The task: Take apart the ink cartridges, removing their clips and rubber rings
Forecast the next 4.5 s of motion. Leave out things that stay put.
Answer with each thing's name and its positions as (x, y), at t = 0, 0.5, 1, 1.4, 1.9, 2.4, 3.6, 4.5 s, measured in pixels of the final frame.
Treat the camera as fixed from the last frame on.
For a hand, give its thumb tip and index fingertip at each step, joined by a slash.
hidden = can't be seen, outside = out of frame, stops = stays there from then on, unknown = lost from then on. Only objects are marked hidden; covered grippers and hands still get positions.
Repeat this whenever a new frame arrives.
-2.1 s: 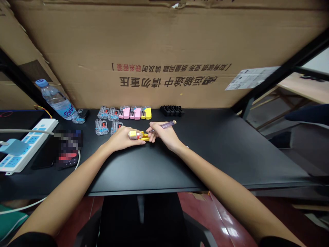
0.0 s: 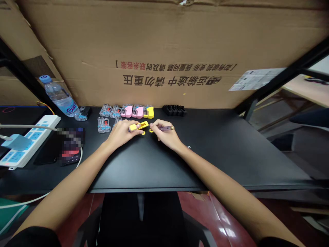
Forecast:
purple screwdriver: (164, 128) (163, 127) (162, 132) (152, 135) (155, 134) (155, 135) (158, 129) (162, 130)
clear ink cartridge with yellow cap: (135, 127) (132, 121) (134, 122) (137, 123) (139, 125) (140, 125) (141, 120) (144, 125)
yellow cartridge clip: (144, 125) (142, 126) (144, 132) (142, 134) (145, 140) (145, 140) (147, 131) (151, 134)
yellow rubber ring: (143, 133) (150, 130) (153, 127) stops
left hand: (143, 131)/(140, 125) (140, 123)/(133, 120) (141, 121)/(136, 123) (143, 124)/(138, 125) (144, 128)/(140, 127) (144, 129)/(139, 124) (143, 125)/(140, 125) (145, 131)/(146, 126)
right hand: (149, 124)/(152, 132) (151, 123)/(151, 132) (152, 129)/(148, 129) (144, 136)/(142, 135) (146, 134)/(148, 139) (147, 134)/(154, 142) (147, 130)/(147, 130) (151, 129)/(150, 132)

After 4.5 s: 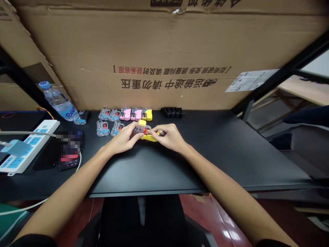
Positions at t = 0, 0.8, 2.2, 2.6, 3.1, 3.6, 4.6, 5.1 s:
purple screwdriver: (160, 132) (165, 128) (179, 117) (174, 120) (169, 125) (162, 130) (157, 137) (171, 125)
clear ink cartridge with yellow cap: (142, 128) (135, 125) (131, 135) (131, 134) (129, 134) (131, 126) stops
yellow cartridge clip: (150, 137) (152, 133) hidden (183, 122) stops
clear ink cartridge with yellow cap: (144, 114) (144, 114) (144, 114) (144, 114) (147, 111) (141, 124) (135, 136) (137, 138)
yellow cartridge clip: (149, 115) (149, 115) (149, 115) (149, 115) (152, 114) (148, 123) (147, 142) (150, 143)
left hand: (143, 134)/(144, 129) (139, 129)/(139, 125) (135, 131)/(134, 129) (136, 130)/(137, 132) (135, 131)/(136, 131) (141, 131)/(142, 120) (143, 137)/(137, 136) (146, 146)/(137, 139)
right hand: (149, 132)/(148, 135) (153, 127)/(152, 131) (172, 115)/(170, 118) (151, 129)/(149, 124) (152, 124)/(149, 118) (151, 125)/(151, 122) (150, 143)/(145, 137) (160, 122)/(151, 124)

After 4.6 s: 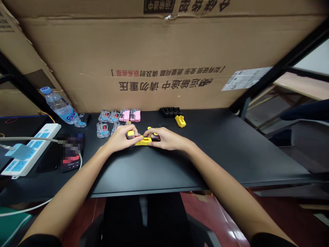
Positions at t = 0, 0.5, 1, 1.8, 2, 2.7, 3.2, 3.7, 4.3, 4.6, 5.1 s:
purple screwdriver: (155, 137) (169, 125) (163, 129) stops
clear ink cartridge with yellow cap: (134, 136) (135, 138) (135, 139) (135, 139) (135, 139) (138, 141) stops
left hand: (142, 137)/(136, 137) (145, 146)/(136, 139) (144, 148)/(136, 140) (144, 149)/(137, 139) (144, 149)/(137, 139) (147, 149)/(141, 142) (148, 149)/(143, 143) (148, 150)/(144, 144) (149, 149)/(144, 144) (148, 149)/(142, 143) (147, 148)/(140, 143)
right hand: (149, 143)/(144, 137) (158, 122)/(149, 125) (147, 126)/(151, 134) (145, 128)/(153, 135) (146, 127)/(151, 136) (143, 128)/(152, 138) (145, 128)/(151, 138) (145, 129)/(151, 137) (147, 129)/(152, 137) stops

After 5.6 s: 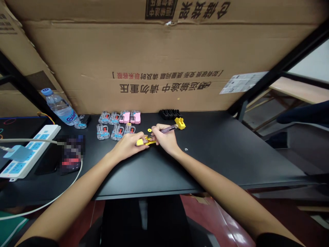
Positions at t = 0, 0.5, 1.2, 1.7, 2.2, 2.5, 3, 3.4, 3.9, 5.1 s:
purple screwdriver: (167, 130) (164, 131) (162, 132) (162, 135) (164, 133) (165, 131) (167, 129) (165, 131) (160, 133) (150, 140)
clear ink cartridge with yellow cap: (142, 141) (139, 139) (139, 139) (139, 139) (140, 138) (138, 137) (138, 136) (138, 137) (129, 130) (132, 132)
yellow cartridge clip: (151, 141) (148, 142) (148, 143) (147, 144) (147, 139) (147, 137) (144, 135) (146, 134) (139, 127) (140, 142)
left hand: (147, 146)/(142, 143) (147, 146)/(143, 141) (148, 148)/(142, 142) (148, 148)/(141, 142) (147, 144)/(142, 139) (147, 143)/(141, 139) (144, 140)/(142, 135) (144, 142)/(141, 136) (139, 131)/(134, 128) (141, 131)/(135, 130)
right hand: (152, 128)/(155, 136) (146, 132)/(154, 141) (145, 132)/(153, 140) (143, 134)/(154, 143) (150, 131)/(156, 140) (150, 129)/(158, 138) (153, 126)/(161, 136) (151, 129)/(158, 137) (146, 133)/(153, 141) (140, 145)/(140, 142)

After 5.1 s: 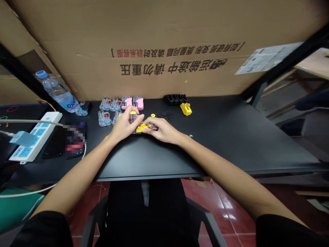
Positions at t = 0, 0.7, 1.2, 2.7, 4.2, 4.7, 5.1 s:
purple screwdriver: (153, 127) (156, 124) (160, 120) (187, 101) (173, 108) (169, 113) (165, 116)
clear ink cartridge with yellow cap: (135, 119) (138, 114) (140, 118) (142, 124) (140, 123) (138, 122) (138, 121)
yellow cartridge clip: (142, 128) (145, 124) (150, 127) (180, 108) hidden (180, 110) (180, 110)
left hand: (143, 117)/(138, 116) (145, 116)/(143, 118) (145, 123)/(142, 122) (145, 127)/(147, 112) (142, 129)/(144, 122) (141, 127)/(142, 120) (140, 127)/(142, 118)
right hand: (142, 131)/(143, 129) (144, 126)/(145, 124) (149, 121)/(147, 118) (184, 105)/(185, 108) (166, 106)/(166, 114) (140, 111)/(137, 102) (145, 106)/(142, 100)

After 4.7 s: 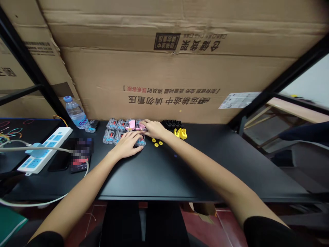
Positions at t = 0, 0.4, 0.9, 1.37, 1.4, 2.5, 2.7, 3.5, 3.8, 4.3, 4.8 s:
purple screwdriver: (168, 135) (164, 138) (160, 143) (168, 138) (168, 138) (168, 139) (167, 138) (166, 140) (166, 140) (166, 138) (164, 138)
ink cartridge with pink clip: (140, 126) (142, 123) (146, 138) (148, 132) (148, 133) (150, 149) stops
left hand: (143, 146)/(144, 140) (142, 146)/(144, 138) (147, 141)/(147, 131) (140, 130)/(138, 124) (141, 131)/(139, 124) (152, 158)/(151, 147) (152, 159)/(150, 150) stops
right hand: (142, 132)/(140, 124) (147, 128)/(144, 123) (150, 142)/(147, 131) (154, 139)/(150, 131) (154, 139)/(150, 133) (150, 138)/(155, 147) (149, 137)/(155, 147) (149, 136)/(153, 147) (149, 135)/(153, 146) (149, 136)/(154, 146) (149, 137)/(156, 147)

